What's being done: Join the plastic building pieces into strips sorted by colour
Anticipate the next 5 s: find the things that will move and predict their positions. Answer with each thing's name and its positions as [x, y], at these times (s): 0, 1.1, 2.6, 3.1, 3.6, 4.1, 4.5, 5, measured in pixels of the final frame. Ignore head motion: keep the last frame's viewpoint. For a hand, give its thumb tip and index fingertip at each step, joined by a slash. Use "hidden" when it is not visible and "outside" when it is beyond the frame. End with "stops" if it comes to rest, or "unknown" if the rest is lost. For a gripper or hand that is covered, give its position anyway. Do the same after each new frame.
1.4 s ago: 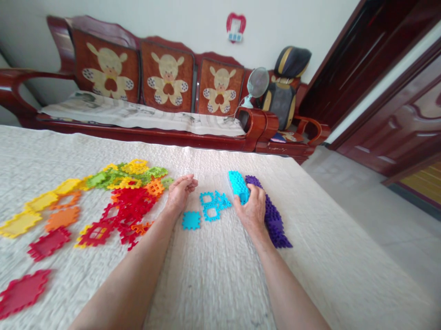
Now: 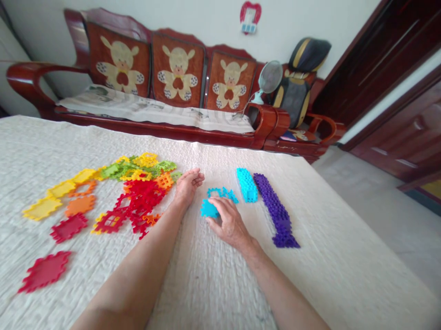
solid light blue square piece: [209, 209] [250, 196] hidden hidden hidden hidden hidden hidden
light blue square piece with round hole: [220, 209] [220, 209] [222, 216] [223, 217] [228, 210] [250, 200] [253, 199] hidden
right hand: [209, 217]/[207, 199] [253, 203]/[250, 187] [228, 212]/[219, 203] [219, 224]/[226, 213] [228, 216]/[230, 200] [251, 206]/[249, 189] [254, 206]/[252, 189] [234, 209]/[227, 197]

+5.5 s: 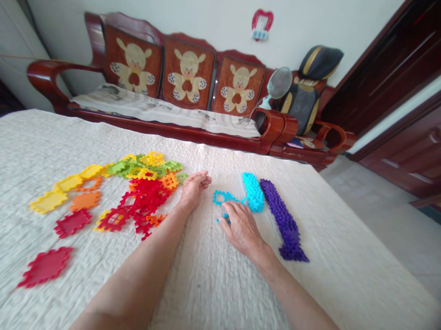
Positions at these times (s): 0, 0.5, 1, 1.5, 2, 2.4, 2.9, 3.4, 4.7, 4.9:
light blue square frame piece: [220, 197] [220, 197] [220, 197] [220, 197] [220, 197] [220, 197] [218, 198] [224, 237] [254, 207] [259, 207]
light blue triangle piece: hidden [244, 205] [252, 203] [258, 205] [258, 207] hidden hidden hidden hidden hidden
right hand: [222, 216]/[220, 205] [248, 212]/[245, 195] [250, 206]/[249, 192] [255, 204]/[259, 191] [254, 204]/[260, 192] [229, 207]/[225, 195] [227, 202]/[218, 198] [231, 221]/[220, 221] [248, 212]/[256, 200] [254, 210]/[263, 199]

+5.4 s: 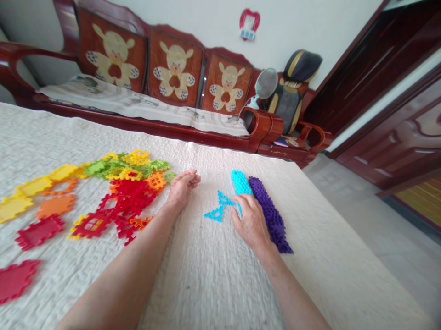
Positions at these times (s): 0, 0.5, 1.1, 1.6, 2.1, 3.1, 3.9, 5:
light blue triangle piece: [216, 214] [212, 214] [209, 230] [231, 211] [246, 211] [249, 213] [249, 213] hidden
light blue triangle piece: [224, 200] [224, 200] [224, 200] [224, 200] [224, 200] [211, 215] [215, 218] [249, 216]
right hand: [235, 207]/[233, 197] [211, 216]/[212, 203] [215, 237]/[205, 227] [237, 210]/[229, 206] [255, 211]/[243, 208] [218, 222]/[208, 217] [220, 222]/[211, 210] [227, 233]/[216, 222]

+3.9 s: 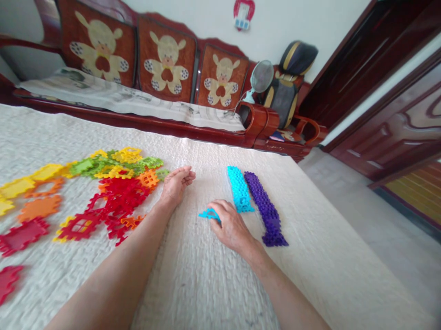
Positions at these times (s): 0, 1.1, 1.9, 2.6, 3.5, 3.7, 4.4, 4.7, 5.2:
light blue triangle piece: [210, 214] [245, 211] stops
bunch of red pieces: [124, 195] [124, 195] [124, 195] [124, 195] [118, 198] [123, 194] [156, 198] [180, 206] [172, 223]
left hand: [190, 169]/[191, 169] [192, 169]/[192, 170] [193, 198]/[202, 193] [185, 227]/[193, 225] [143, 194]/[132, 179] [145, 199]/[134, 182] [164, 203]/[163, 190] [188, 199]/[182, 190] [81, 211]/[88, 198]
right hand: [215, 218]/[206, 207] [223, 229]/[211, 218] [222, 227]/[213, 224] [223, 230]/[220, 220] stops

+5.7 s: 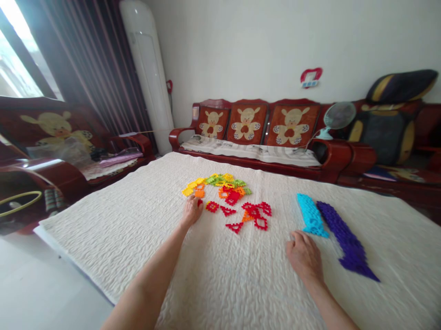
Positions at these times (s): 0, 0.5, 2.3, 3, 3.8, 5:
red square frame piece: [233, 197] [233, 197] [234, 201] [224, 191] hidden [249, 196]
orange triangle piece: [247, 217] [247, 217] [247, 217] [247, 217] [247, 217] [264, 203]
left hand: [201, 203]/[201, 202] [199, 212]/[198, 212] [237, 205]/[235, 199] [224, 192]/[226, 189] unknown

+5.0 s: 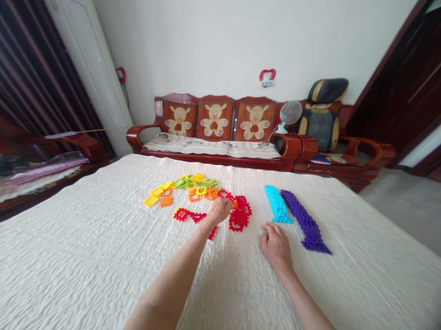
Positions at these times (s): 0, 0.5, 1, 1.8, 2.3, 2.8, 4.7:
bunch of red pieces: [240, 213] [240, 213] [240, 213] [240, 213] [240, 213] [237, 214] [229, 204]
orange triangle piece: [234, 204] [199, 194] [198, 197] [196, 203] stops
red triangle piece: [198, 217] [198, 217] [198, 217] [196, 216] [222, 196] hidden hidden
left hand: [226, 205]/[228, 212] [195, 194]/[199, 197] [198, 198]/[203, 191] [194, 218]/[195, 217] [226, 198]/[224, 197] [237, 203]/[233, 197] [225, 198]/[228, 198]
right hand: [267, 233]/[262, 227] [266, 233]/[262, 227] [266, 233]/[263, 227] [266, 233]/[262, 227] [266, 233]/[262, 226] [266, 233]/[263, 227] [240, 198]/[237, 197]

